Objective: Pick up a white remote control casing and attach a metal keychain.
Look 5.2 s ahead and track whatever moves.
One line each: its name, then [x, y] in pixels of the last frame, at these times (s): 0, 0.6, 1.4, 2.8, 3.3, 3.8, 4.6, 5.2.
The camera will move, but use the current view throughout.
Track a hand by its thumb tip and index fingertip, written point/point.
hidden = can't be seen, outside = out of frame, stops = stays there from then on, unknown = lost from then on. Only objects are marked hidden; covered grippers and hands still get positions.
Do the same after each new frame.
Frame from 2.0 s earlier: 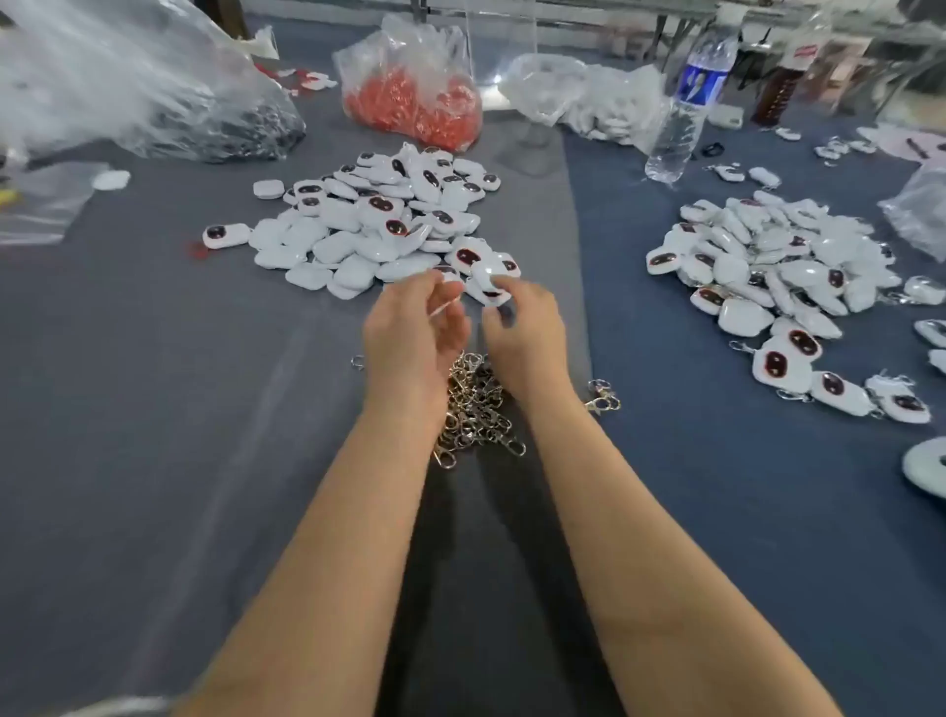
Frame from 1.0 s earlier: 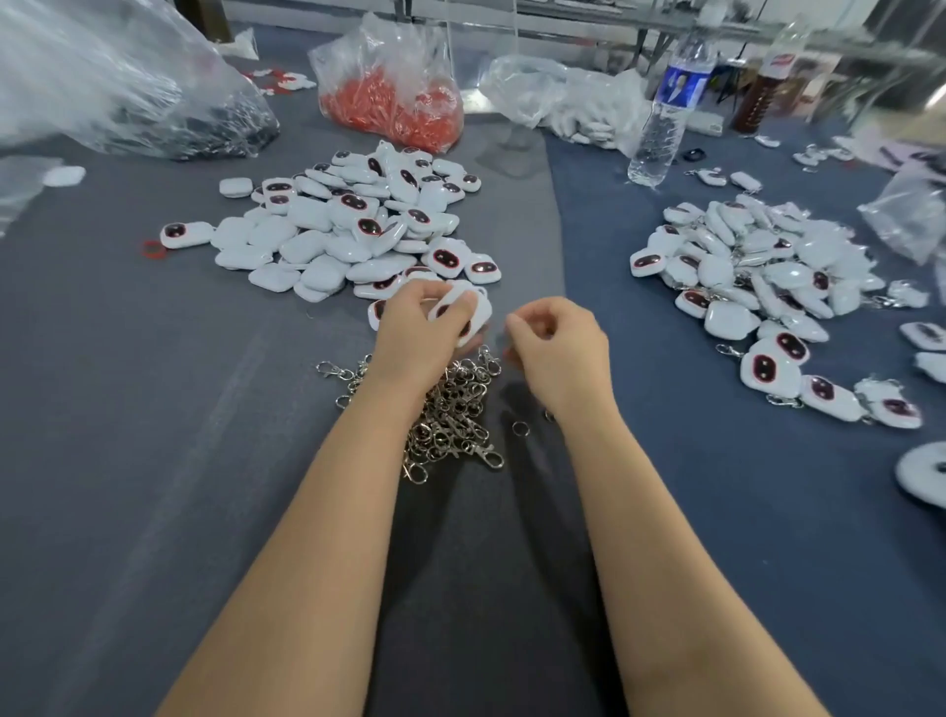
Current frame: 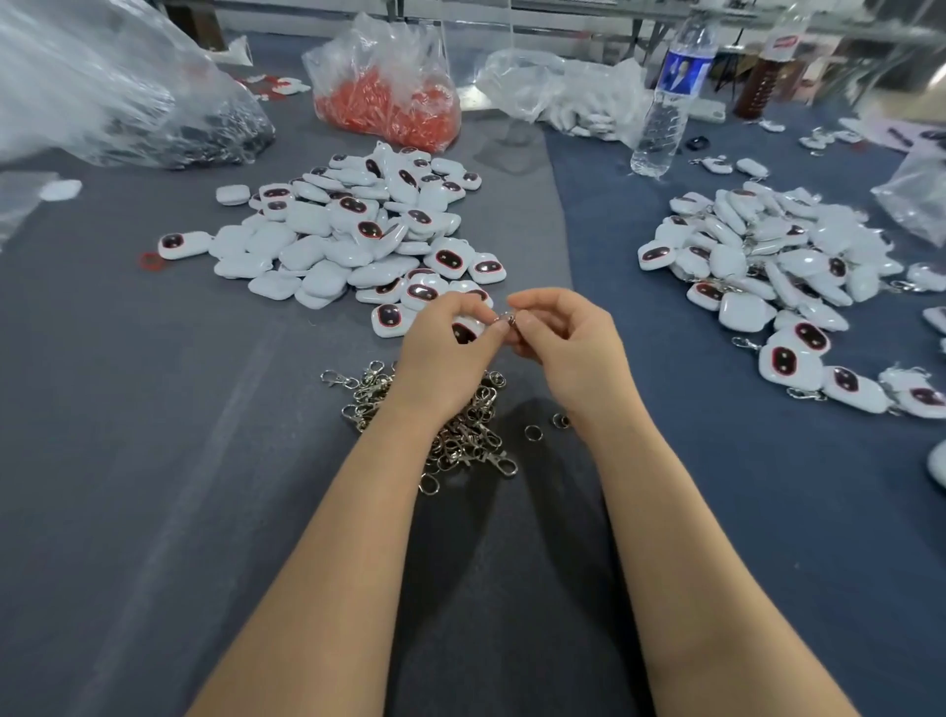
left hand: [506, 317]/[498, 317] [496, 317]/[499, 314] [490, 319]/[492, 321] [491, 317]/[493, 323] [502, 319]/[499, 322] [494, 310]/[498, 314] [487, 315]/[494, 319] [491, 311]/[481, 297]
right hand: [519, 316]/[505, 304] [507, 316]/[502, 328] [505, 317]/[502, 319] [509, 317]/[505, 320] [514, 315]/[503, 319] [508, 315]/[510, 314] [496, 324]/[505, 328] [515, 329]/[515, 329]

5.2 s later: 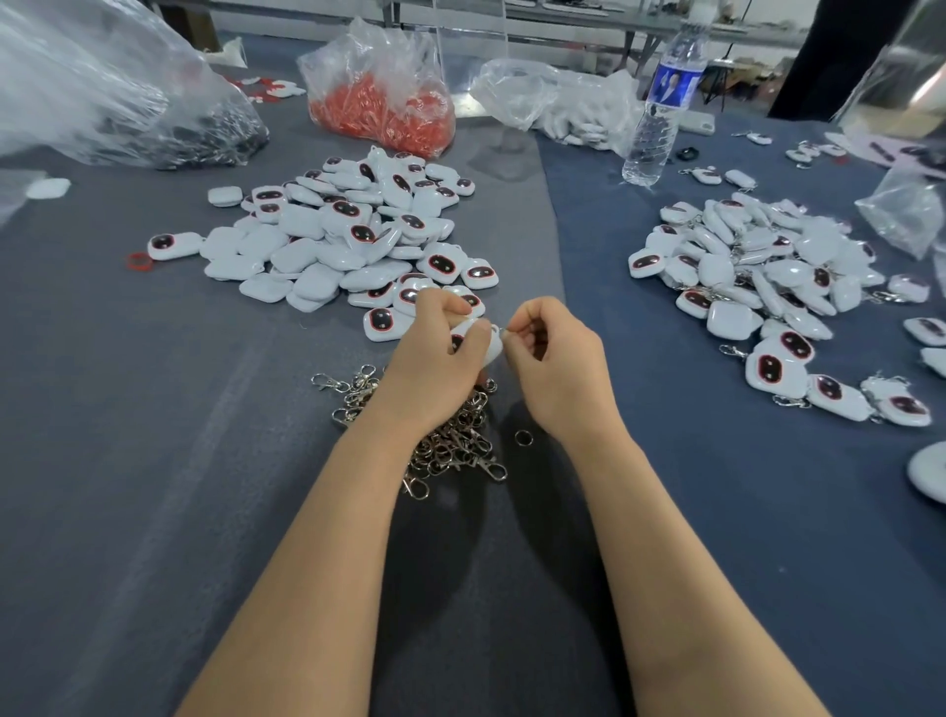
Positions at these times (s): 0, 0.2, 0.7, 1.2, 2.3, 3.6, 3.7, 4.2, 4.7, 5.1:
white remote casing with red-black buttons: [473, 342] [473, 341] [466, 327] [472, 329] [475, 339] [459, 313] [458, 311] stops
metal keychain clasp with ring: [503, 337] [503, 339] [500, 350] [501, 354] [498, 367] [498, 343] [498, 339] [498, 322] [495, 329] [493, 333]
left hand: [484, 317]/[474, 303] [487, 333]/[479, 308] [475, 320]/[482, 297] [481, 328]/[497, 302] [482, 338]/[497, 314] [493, 329]/[494, 335] [491, 324]/[495, 330] [487, 314]/[496, 318] [486, 320]/[490, 328] [480, 323]/[487, 332]
right hand: [507, 334]/[507, 335] [507, 333]/[504, 335] [513, 329]/[515, 335] [510, 332]/[510, 334] [509, 349]/[501, 350] [502, 326]/[497, 325] [503, 319]/[503, 314] [502, 313]/[497, 313] [497, 324]/[499, 323] [500, 333]/[499, 336]

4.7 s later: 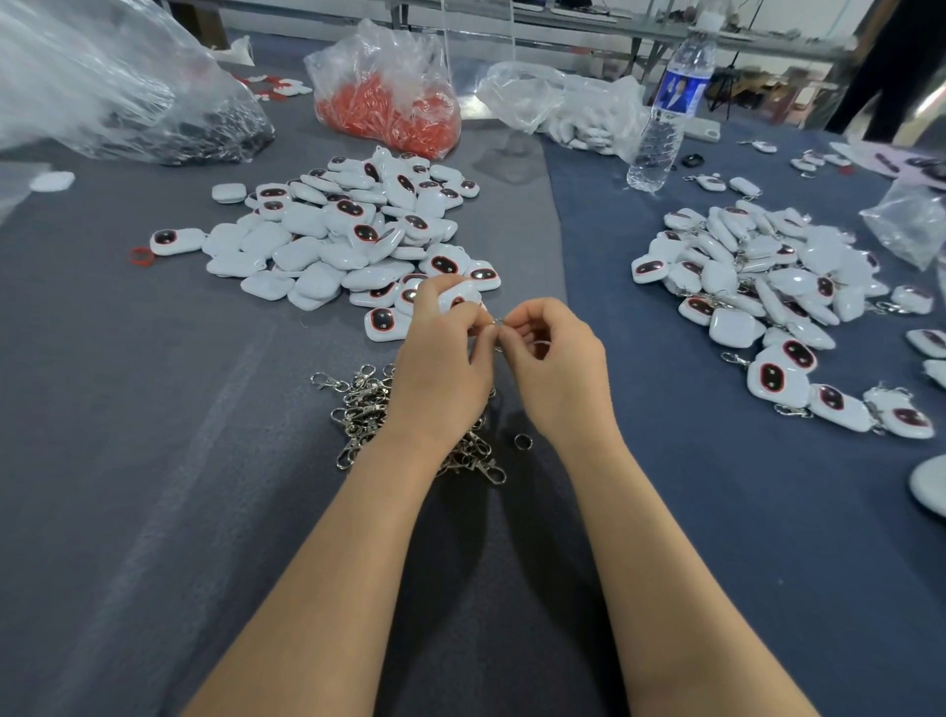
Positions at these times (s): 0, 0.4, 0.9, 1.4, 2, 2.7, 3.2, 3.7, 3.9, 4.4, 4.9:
white remote casing with red-black buttons: [460, 303] [461, 307] [468, 322] [464, 331] [466, 324] [462, 322] [469, 326] [455, 322] [474, 317] [475, 322] [478, 305]
metal keychain clasp with ring: [497, 331] [494, 336] [513, 345] [501, 353] [500, 351] [499, 338] [503, 319] [524, 349] [535, 348] [506, 317] [528, 347]
left hand: [488, 322]/[491, 330] [482, 326]/[488, 334] [484, 315]/[492, 289] [482, 325]/[483, 304] [482, 321]/[484, 301] [469, 318]/[480, 299] [482, 312]/[495, 302] [465, 317]/[466, 300] [487, 312]/[484, 286] [475, 307]/[484, 307] [488, 306]/[482, 294]
right hand: [498, 326]/[501, 325] [501, 336]/[501, 339] [521, 322]/[520, 332] [509, 330]/[505, 338] [514, 332]/[507, 340] [505, 323]/[496, 315] [514, 310]/[503, 298] [504, 337]/[494, 345] [510, 335]/[501, 330] [501, 314]/[499, 311] [497, 334]/[499, 346]

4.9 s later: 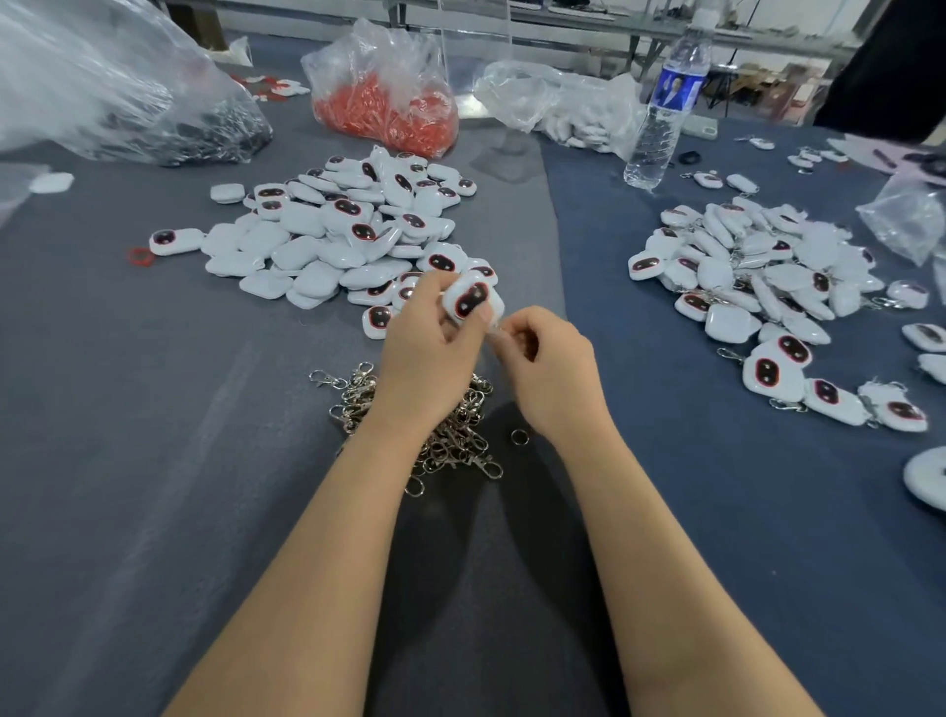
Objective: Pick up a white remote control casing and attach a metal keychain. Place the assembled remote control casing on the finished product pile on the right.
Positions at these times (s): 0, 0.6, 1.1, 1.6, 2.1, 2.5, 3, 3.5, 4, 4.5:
white remote casing with red-black buttons: [473, 302] [468, 319] [477, 313] [461, 313] [524, 307] [783, 365] [786, 362] [784, 393] stops
metal keychain clasp with ring: [523, 343] [500, 313] [526, 348] [502, 310] [693, 359] [836, 395] [802, 390] [826, 411] stops
left hand: [483, 303]/[477, 292] [471, 304]/[486, 305] [491, 312]/[497, 281] [460, 298]/[474, 304] [523, 297]/[535, 276] [783, 363]/[755, 338] [778, 359]/[766, 343] [649, 297]/[659, 286] [395, 288]/[403, 282] [409, 292]/[418, 287]
right hand: [493, 330]/[495, 343] [509, 301]/[497, 306] [499, 336]/[501, 350] [504, 305]/[502, 330] [562, 291]/[547, 328] [812, 372]/[822, 369] [803, 375]/[818, 345] [671, 325]/[671, 308] [445, 322]/[450, 293] [460, 311]/[468, 299]

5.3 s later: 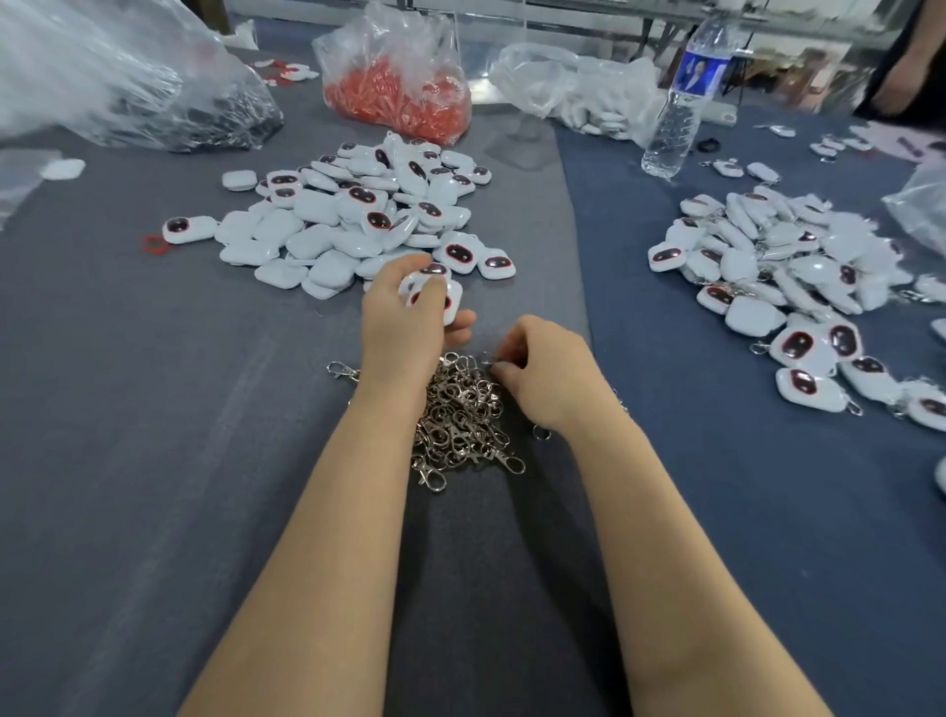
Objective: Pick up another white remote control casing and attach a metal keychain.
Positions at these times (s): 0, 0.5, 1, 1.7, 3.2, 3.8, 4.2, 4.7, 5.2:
white remote casing with red-black buttons: [433, 296] [459, 293] [460, 292] [467, 301] [470, 314] [497, 323] [491, 326] [492, 309] [488, 311]
metal keychain clasp with ring: [486, 365] [513, 295] [515, 311] [522, 305] [513, 316] [528, 319] [516, 342] [522, 308] [529, 308]
left hand: [432, 282]/[435, 257] [507, 300]/[508, 308] [499, 300]/[502, 310] [508, 301]/[509, 306] [503, 303]/[509, 303] [508, 312]/[513, 291] [500, 311]/[504, 294] [504, 293]/[519, 287] [498, 296]/[505, 288]
right hand: [493, 357]/[501, 353] [527, 302]/[521, 295] [523, 295]/[500, 269] [541, 302]/[532, 289] [512, 315]/[519, 320] [536, 318]/[534, 321] [529, 326]/[524, 329] [525, 290]/[522, 280] [534, 279]/[527, 274]

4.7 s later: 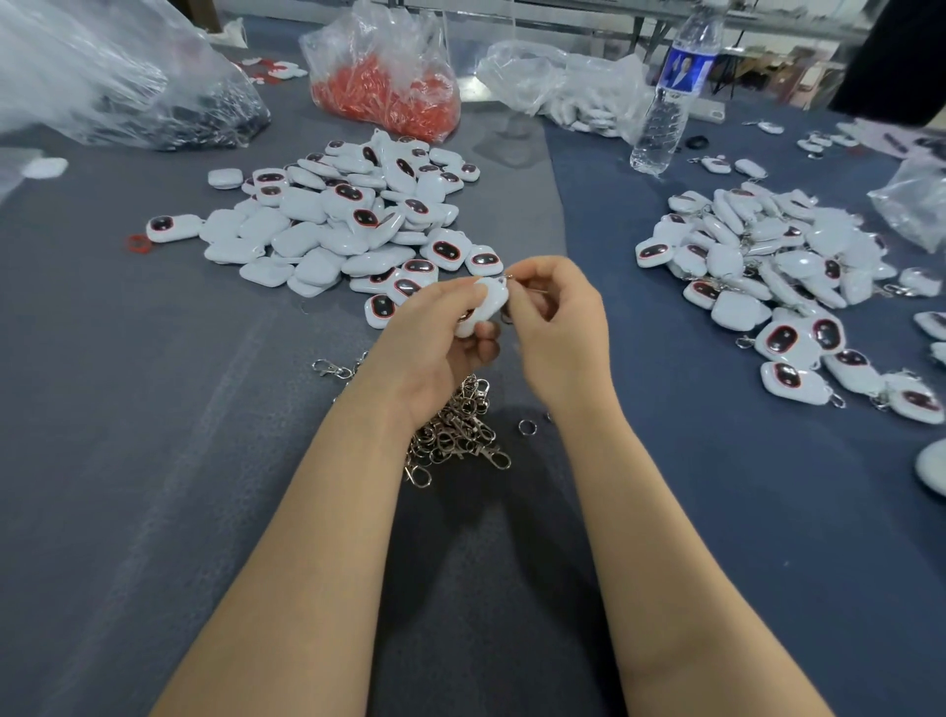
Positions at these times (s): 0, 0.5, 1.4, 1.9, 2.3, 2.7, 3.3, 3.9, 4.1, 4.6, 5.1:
white remote casing with red-black buttons: [477, 305] [474, 307] [449, 284] [448, 275] [460, 295] [476, 303] [473, 309] [471, 307] [462, 304] [462, 303] [473, 315]
metal keychain clasp with ring: [507, 303] [514, 304] [494, 315] [491, 303] [509, 320] [505, 322] [503, 327] [501, 296] [493, 280] [491, 312] [504, 286]
left hand: [488, 288]/[503, 282] [483, 291]/[490, 284] [479, 292]/[485, 301] [478, 292]/[482, 299] [498, 297]/[499, 301] [484, 290]/[488, 271] [480, 300]/[485, 278] [465, 298]/[484, 293] [475, 296]/[493, 287] [465, 294]/[471, 278] [484, 307]/[503, 301]
right hand: [509, 286]/[506, 276] [519, 275]/[511, 269] [507, 293]/[500, 285] [489, 296]/[496, 298] [502, 304]/[510, 302] [519, 306]/[518, 304] [518, 309]/[511, 307] [503, 302]/[493, 287] [499, 285]/[492, 275] [498, 311]/[477, 301] [511, 290]/[510, 283]

